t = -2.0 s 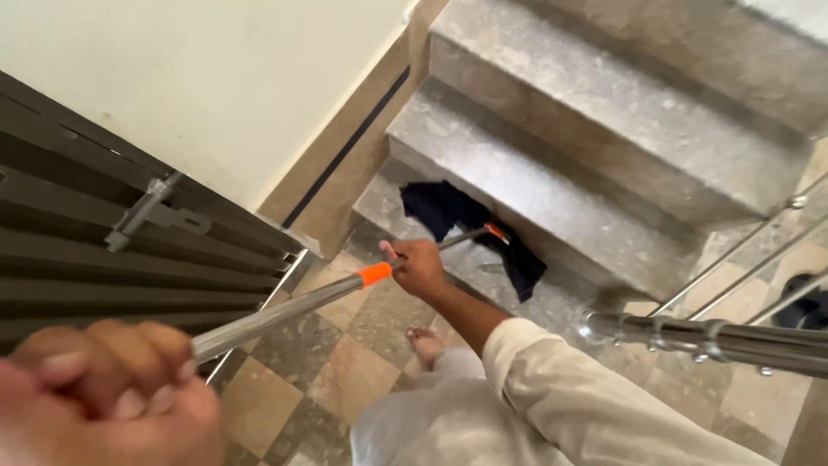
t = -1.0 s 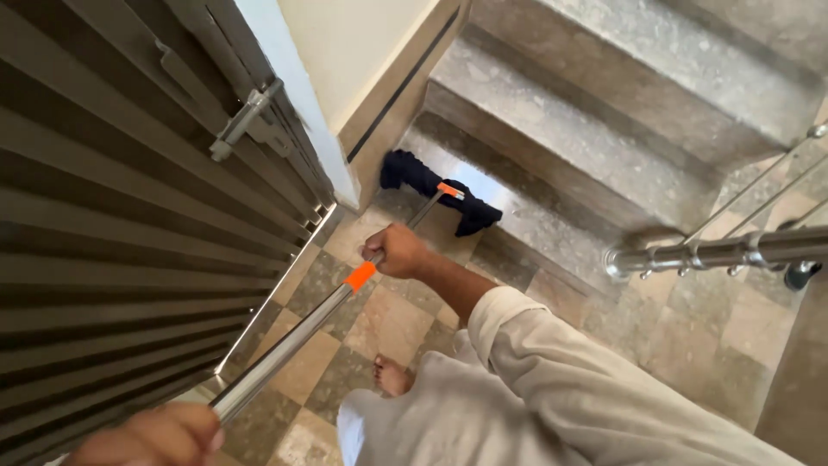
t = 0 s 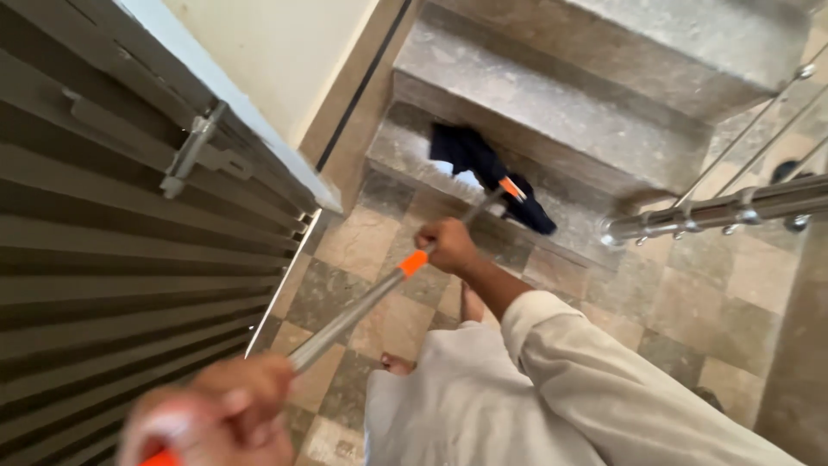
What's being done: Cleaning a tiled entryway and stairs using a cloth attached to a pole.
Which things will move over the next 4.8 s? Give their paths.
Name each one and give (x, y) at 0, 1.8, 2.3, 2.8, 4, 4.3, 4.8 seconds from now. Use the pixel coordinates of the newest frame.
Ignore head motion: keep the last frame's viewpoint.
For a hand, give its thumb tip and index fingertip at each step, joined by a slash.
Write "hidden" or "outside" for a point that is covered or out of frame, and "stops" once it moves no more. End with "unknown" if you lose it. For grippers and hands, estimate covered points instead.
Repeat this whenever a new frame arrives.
steel and orange mop with dark cloth: (413, 263) (487, 109) (576, 35) (672, 89) (376, 87) (361, 121) (277, 94)
left hand: (172, 414)/(223, 408) outside outside outside outside outside/(303, 17) outside
right hand: (422, 244)/(426, 244) (489, 136)/(485, 150) (563, 82)/(553, 99) (635, 124)/(621, 137) (401, 145)/(410, 169) (386, 167)/(395, 187) (330, 121)/(342, 162)

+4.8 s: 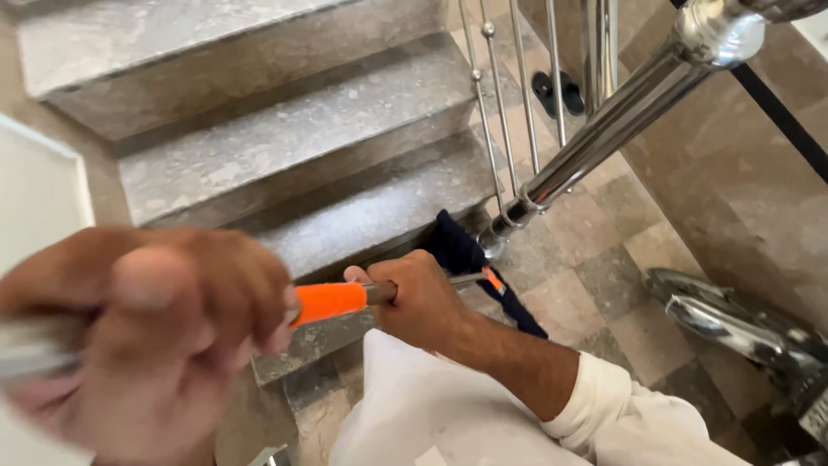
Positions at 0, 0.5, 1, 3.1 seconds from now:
steel and orange mop with dark cloth: (331, 302) (197, 443) (215, 436) (284, 397)
left hand: (144, 270)/(189, 272) outside outside unknown
right hand: (347, 274)/(388, 298) (248, 363)/(272, 351) (247, 359)/(240, 359) (283, 356)/(276, 348)

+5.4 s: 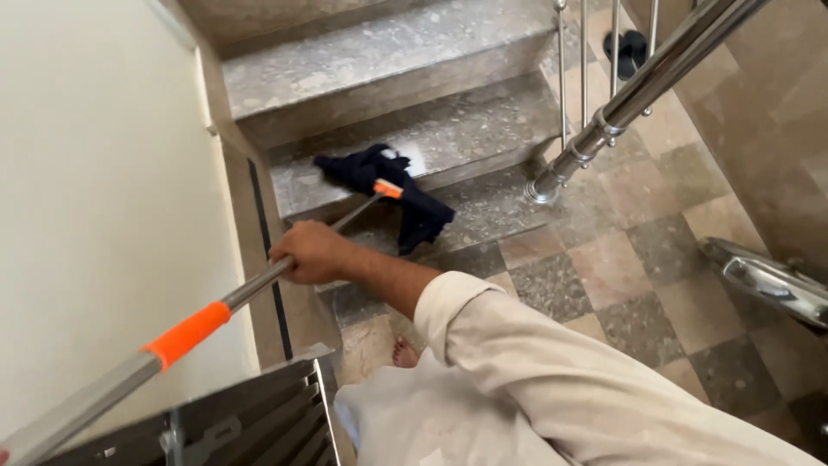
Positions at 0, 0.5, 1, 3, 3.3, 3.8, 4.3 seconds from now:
steel and orange mop with dark cloth: (190, 333) (374, 388) (511, 428) (721, 365) (707, 432) outside (728, 390)
right hand: (286, 267)/(281, 264) (409, 352)/(416, 344) (497, 365)/(497, 364) (728, 361)/(720, 367) (676, 405)/(662, 408) outside (673, 331)/(668, 339)

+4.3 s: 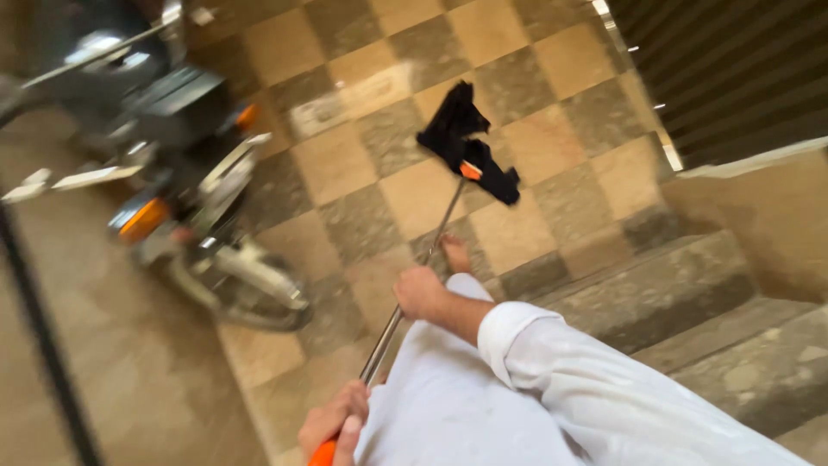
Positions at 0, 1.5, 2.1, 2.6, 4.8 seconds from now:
steel and orange mop with dark cloth: (424, 263) (654, 265) (465, 348) outside outside
left hand: (353, 425)/(347, 435) (671, 369)/(644, 365) outside outside outside
right hand: (406, 306)/(410, 297) (599, 291)/(613, 289) (422, 360)/(435, 356) outside outside

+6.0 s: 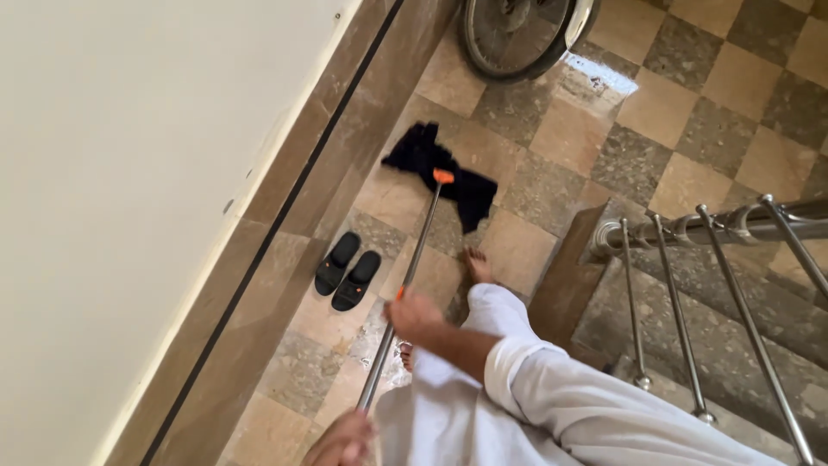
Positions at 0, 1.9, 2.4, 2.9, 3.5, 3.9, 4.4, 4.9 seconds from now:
steel and orange mop with dark cloth: (401, 295) (374, 342) (434, 182) (432, 145) (398, 262) (440, 177) (434, 179) (375, 290)
right hand: (386, 317)/(395, 313) (369, 391)/(374, 382) (447, 219)/(447, 215) (431, 187)/(427, 180) (409, 286)/(417, 274) (446, 201)/(448, 194) (439, 207)/(437, 203) (384, 300)/(390, 289)

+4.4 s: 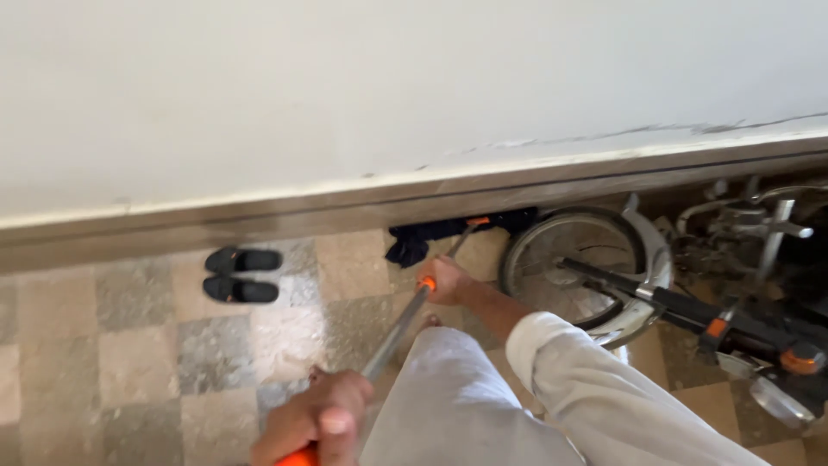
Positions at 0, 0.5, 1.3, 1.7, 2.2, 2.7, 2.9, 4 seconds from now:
steel and orange mop with dark cloth: (427, 283) (306, 312) (395, 280) (353, 262) (265, 323) (361, 318) (419, 323) (218, 352)
left hand: (335, 410)/(343, 428) outside (342, 381)/(301, 392) (201, 319)/(187, 328) unknown
right hand: (423, 292)/(425, 287) (316, 312)/(329, 309) (407, 287)/(413, 288) (382, 279)/(383, 277) (243, 334)/(259, 331) (312, 320)/(320, 327) (392, 326)/(399, 322) (226, 286)/(224, 308)

